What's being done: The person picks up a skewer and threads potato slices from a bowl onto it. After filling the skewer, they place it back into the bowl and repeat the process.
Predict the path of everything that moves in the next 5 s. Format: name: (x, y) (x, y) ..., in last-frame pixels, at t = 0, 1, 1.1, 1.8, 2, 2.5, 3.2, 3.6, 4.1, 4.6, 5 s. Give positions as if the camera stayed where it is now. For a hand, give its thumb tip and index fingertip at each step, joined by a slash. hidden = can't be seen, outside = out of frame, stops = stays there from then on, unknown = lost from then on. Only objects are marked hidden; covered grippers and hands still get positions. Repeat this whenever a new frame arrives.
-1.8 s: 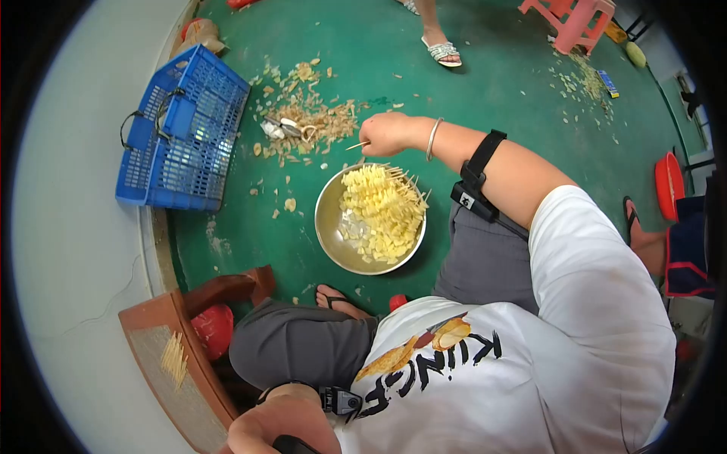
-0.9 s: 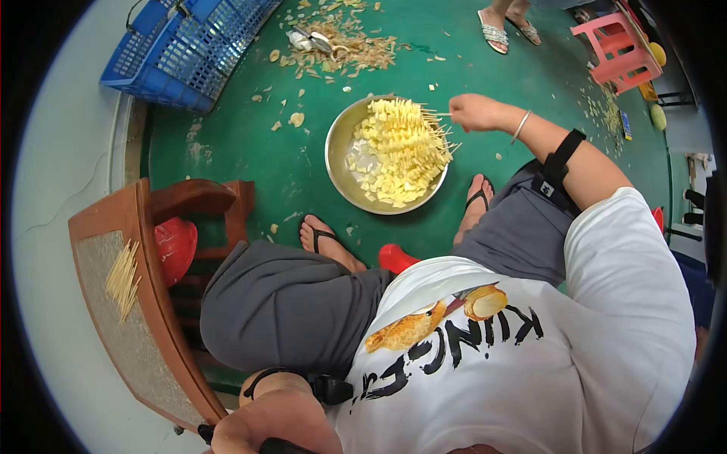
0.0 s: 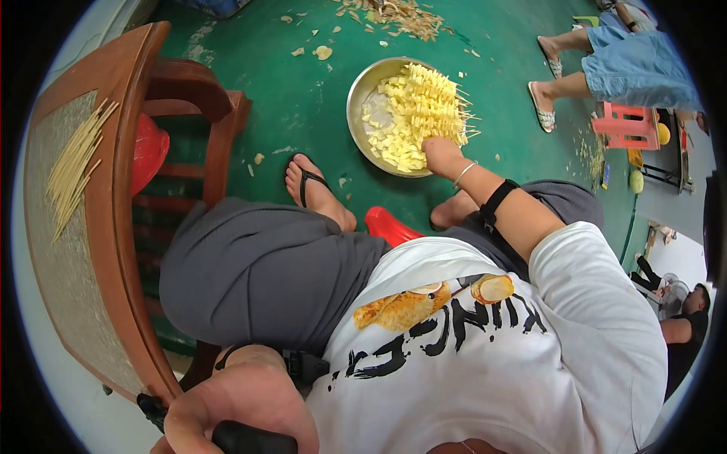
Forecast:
right hand: (435, 158)/(431, 156) (435, 147)/(433, 148) (434, 147)/(433, 149) (430, 148)/(430, 148) (428, 148)/(428, 149) (426, 141)/(428, 143) (424, 145)/(424, 147) (422, 144)/(421, 146) (417, 143)/(416, 145) (424, 145)/(424, 146) (421, 149)/(420, 151)

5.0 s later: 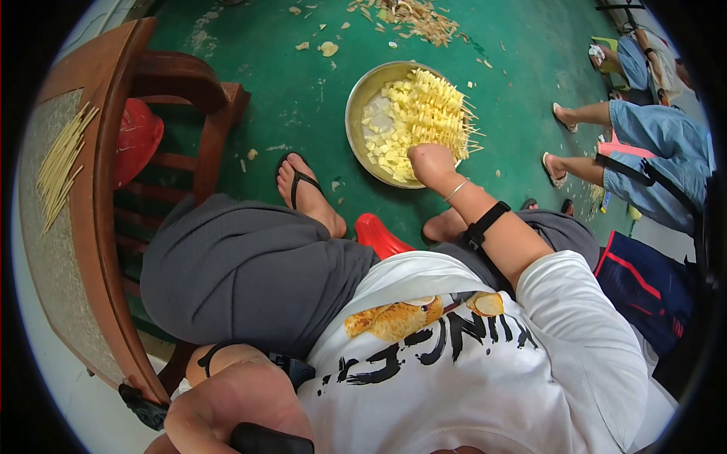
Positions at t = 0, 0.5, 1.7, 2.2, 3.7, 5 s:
right hand: (419, 161)/(419, 162) (413, 158)/(413, 160) (415, 151)/(417, 153) (413, 151)/(412, 153) (412, 147)/(412, 149) (404, 151)/(405, 153)

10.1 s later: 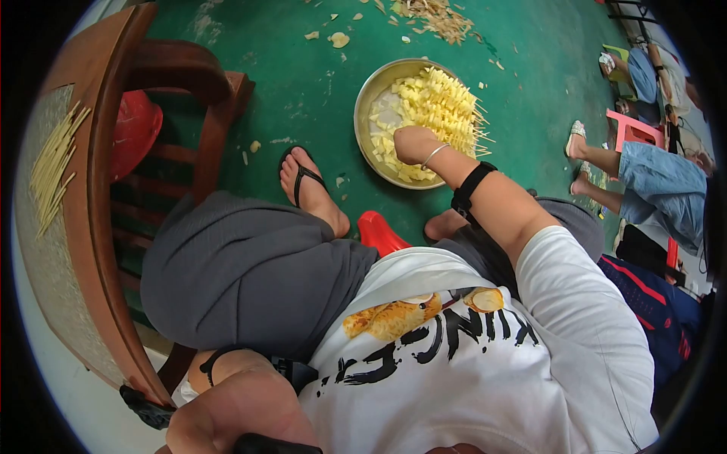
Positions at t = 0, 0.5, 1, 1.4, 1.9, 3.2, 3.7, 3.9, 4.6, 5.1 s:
right hand: (408, 150)/(406, 149) (415, 156)/(416, 157) (421, 151)/(419, 150) (418, 148)/(417, 148) (409, 143)/(408, 141) (423, 140)/(420, 137) (419, 133)/(419, 132) (417, 131)/(416, 130) (421, 132)/(421, 133) (427, 145)/(426, 144)

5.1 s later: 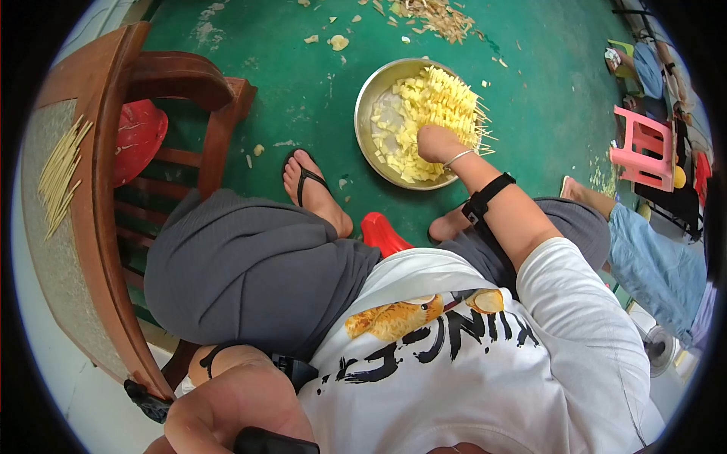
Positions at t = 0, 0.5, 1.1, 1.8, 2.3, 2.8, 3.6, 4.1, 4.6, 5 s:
right hand: (428, 146)/(427, 144) (420, 144)/(419, 143) (416, 143)/(416, 142) (417, 145)/(416, 144) (408, 139)/(406, 139) (409, 141)/(409, 141) (426, 146)/(425, 147) stops

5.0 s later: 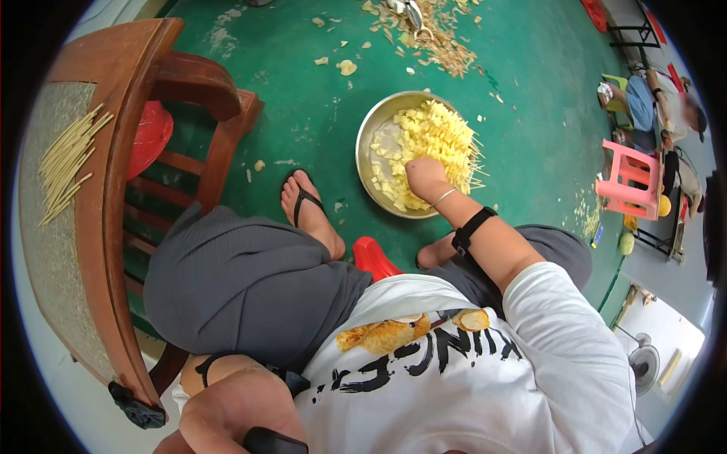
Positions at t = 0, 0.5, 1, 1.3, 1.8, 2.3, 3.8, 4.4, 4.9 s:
bamboo skewer: (403, 169) (408, 174) (407, 164) (402, 158) (411, 156) (402, 158) (396, 162) (388, 163) (412, 167)
right hand: (417, 175)/(416, 176) (419, 179)/(420, 180) (421, 172)/(420, 173) (421, 166)/(421, 168) (426, 160)/(422, 159) (419, 164)/(419, 166) (415, 167)/(414, 168) (402, 166)/(402, 168) (421, 171)/(418, 169)

